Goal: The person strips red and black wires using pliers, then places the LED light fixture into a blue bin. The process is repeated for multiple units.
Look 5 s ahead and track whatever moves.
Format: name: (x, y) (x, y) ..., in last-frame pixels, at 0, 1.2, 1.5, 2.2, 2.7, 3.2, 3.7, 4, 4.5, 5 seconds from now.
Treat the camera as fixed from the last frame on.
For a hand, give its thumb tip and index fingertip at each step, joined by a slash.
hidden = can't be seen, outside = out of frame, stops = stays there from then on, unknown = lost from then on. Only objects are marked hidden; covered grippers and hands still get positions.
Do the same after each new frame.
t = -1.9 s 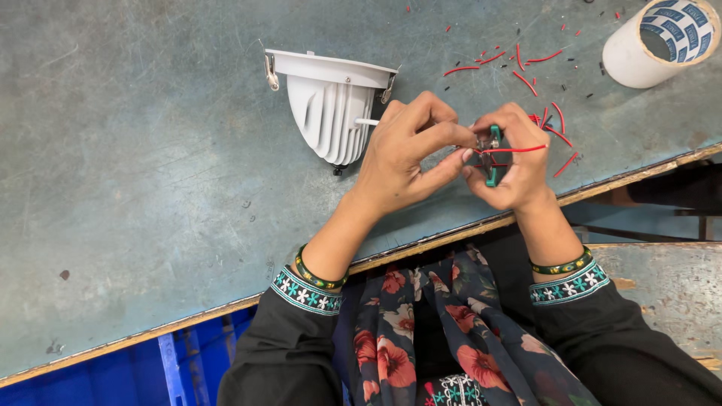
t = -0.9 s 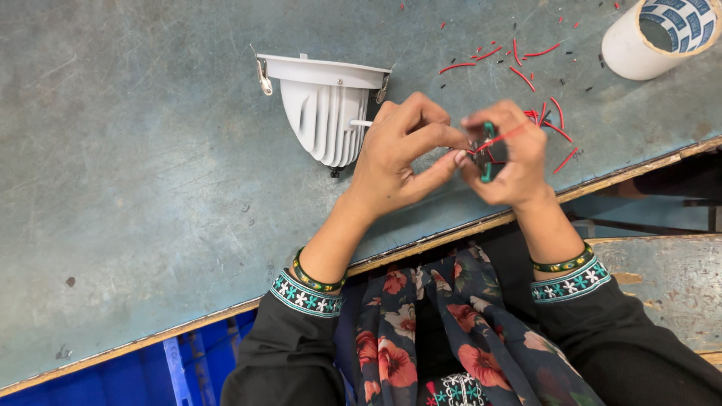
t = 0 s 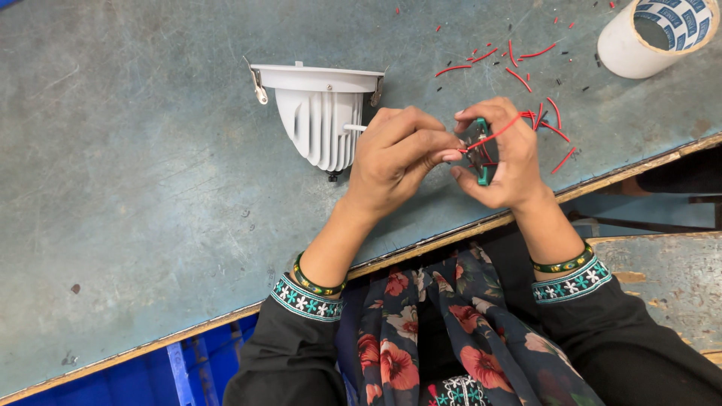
green-handled wire stripping pliers: (479, 150) (499, 146) (498, 134) (479, 147) (483, 149) (483, 150) (482, 146) (525, 121) (529, 125) (528, 138)
left hand: (456, 156)/(453, 145) (457, 143)/(449, 136) (456, 145)/(446, 132) (454, 150)/(452, 139) (455, 155)/(450, 144) (455, 153)/(449, 145) (455, 149)/(452, 139) (451, 148)/(454, 129) (450, 148)/(447, 126) (455, 156)/(445, 141)
right hand: (452, 164)/(464, 114) (468, 158)/(488, 115) (469, 148)/(486, 101) (456, 166)/(464, 118) (458, 165)/(468, 118) (461, 164)/(469, 126) (459, 162)/(469, 118) (494, 148)/(497, 92) (486, 135)/(509, 99) (473, 141)/(500, 120)

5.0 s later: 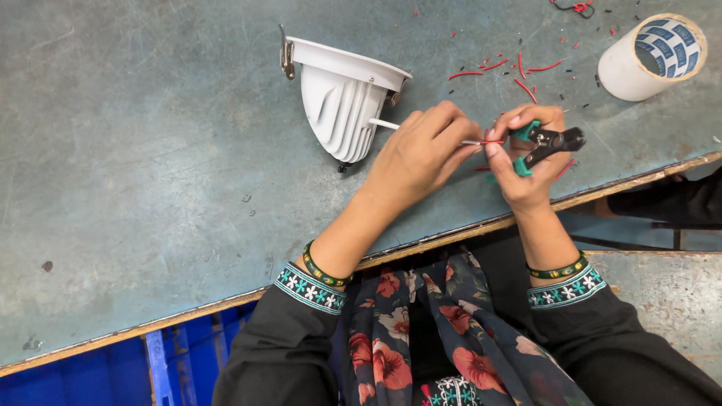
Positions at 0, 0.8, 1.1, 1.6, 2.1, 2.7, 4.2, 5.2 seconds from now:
green-handled wire stripping pliers: (541, 144) (552, 144) (524, 154) (559, 144) (543, 130) (498, 139) (493, 151) (543, 137)
left hand: (477, 152)/(472, 136) (478, 153)/(474, 139) (478, 156)/(474, 140) (480, 154)/(473, 142) (483, 156)/(483, 136) (474, 139)/(467, 124) (481, 159)/(457, 137) (460, 144)/(455, 130)
right hand: (488, 144)/(518, 125) (506, 141)/(533, 121) (488, 150)/(510, 126) (513, 142)/(538, 125) (502, 142)/(533, 102) (477, 145)/(498, 108) (466, 145)/(487, 129) (527, 166)/(510, 138)

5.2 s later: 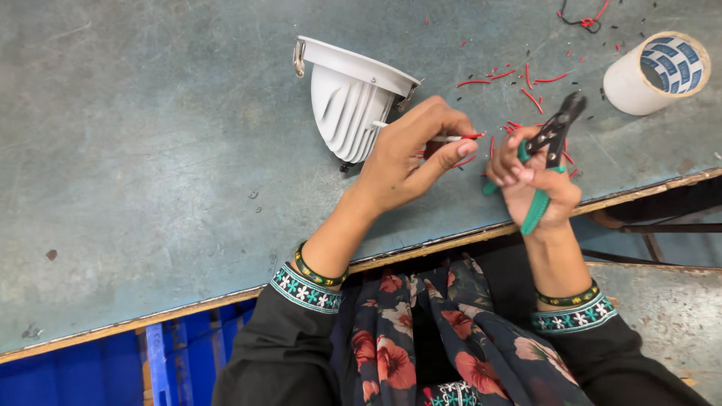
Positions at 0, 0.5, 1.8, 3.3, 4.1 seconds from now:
green-handled wire stripping pliers: (548, 147) (537, 136) (499, 140) (501, 149) (493, 159)
left hand: (468, 150)/(464, 136) (459, 136)/(459, 124) (473, 158)/(465, 157) (478, 163)/(468, 160) (479, 152)/(469, 165)
right hand: (532, 175)/(515, 147) (492, 177)/(495, 104) (466, 146)/(503, 91) (478, 146)/(497, 124) (481, 181)/(482, 171)

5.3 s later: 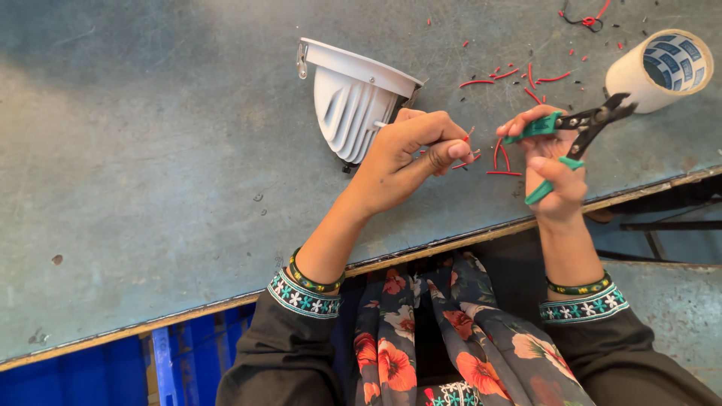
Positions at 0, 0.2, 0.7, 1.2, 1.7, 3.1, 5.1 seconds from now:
green-handled wire stripping pliers: (573, 135) (567, 143) (574, 136) (596, 138) (720, 146) (713, 160) hidden
white finned LED light fixture: (355, 99) (357, 97) (356, 96) (366, 103) (353, 96) outside hidden
left hand: (466, 148)/(463, 158) (467, 151)/(465, 156) (390, 84)/(396, 65) (388, 77)/(370, 38) (377, 95)/(372, 53) outside outside/(185, 399)
right hand: (540, 163)/(530, 119) (528, 167)/(536, 119) (536, 161)/(546, 109) (559, 160)/(565, 109) (666, 161)/(694, 111) (664, 166)/(711, 128) unknown

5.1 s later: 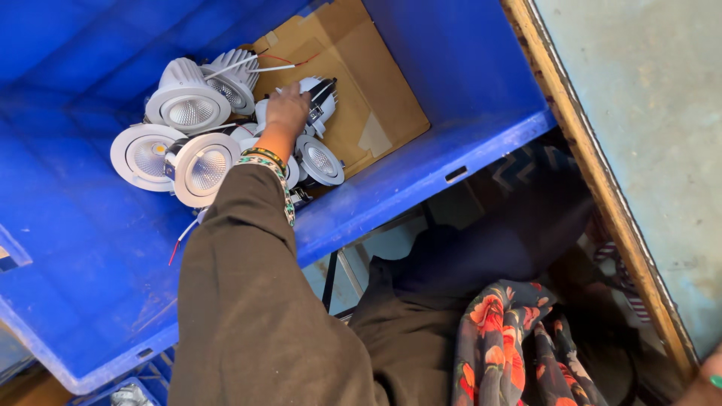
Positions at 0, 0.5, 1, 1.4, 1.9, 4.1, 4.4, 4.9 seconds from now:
white finned LED light fixture: (310, 101) (321, 97) (361, 54) (376, 79) outside outside outside outside
left hand: (303, 105)/(305, 94) (317, 102)/(321, 102) (356, 44)/(331, 46) (374, 66)/(343, 44) outside outside outside outside

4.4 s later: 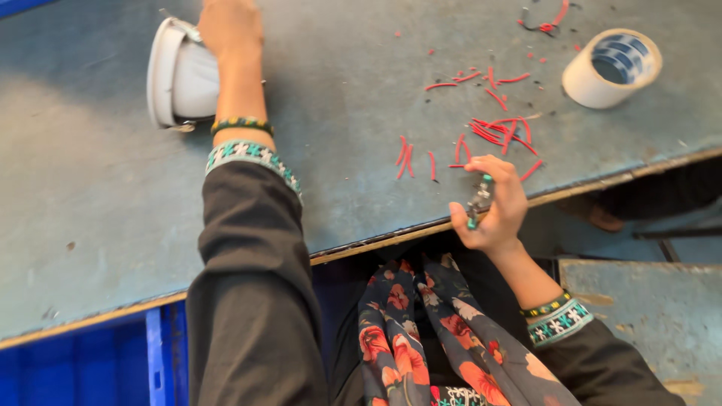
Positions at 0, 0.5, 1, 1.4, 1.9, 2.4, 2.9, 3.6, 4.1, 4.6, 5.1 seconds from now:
green-handled wire stripping pliers: (479, 200) (468, 195) (453, 194) (448, 186) (458, 142) (456, 143) (458, 145) (465, 150) (456, 148) stops
white finned LED light fixture: (190, 74) (261, 68) (294, 109) (291, 104) (298, 109) stops
left hand: (243, 0)/(240, 8) (278, 50)/(281, 45) (399, 82)/(400, 68) (408, 118)/(408, 105) (411, 118)/(408, 107) (423, 136)/(424, 125) (421, 140)/(421, 126) (422, 139)/(420, 126) (420, 139)/(420, 129) (418, 139)/(418, 130) (422, 142)/(413, 131)
right hand: (453, 201)/(477, 166) (443, 198)/(469, 159) (431, 198)/(455, 159) (425, 193)/(446, 151) (428, 155)/(457, 113) (424, 154)/(455, 111) (432, 151)/(459, 114) (446, 147)/(466, 133) (434, 154)/(456, 116) (437, 160)/(456, 133) (426, 160)/(452, 118)

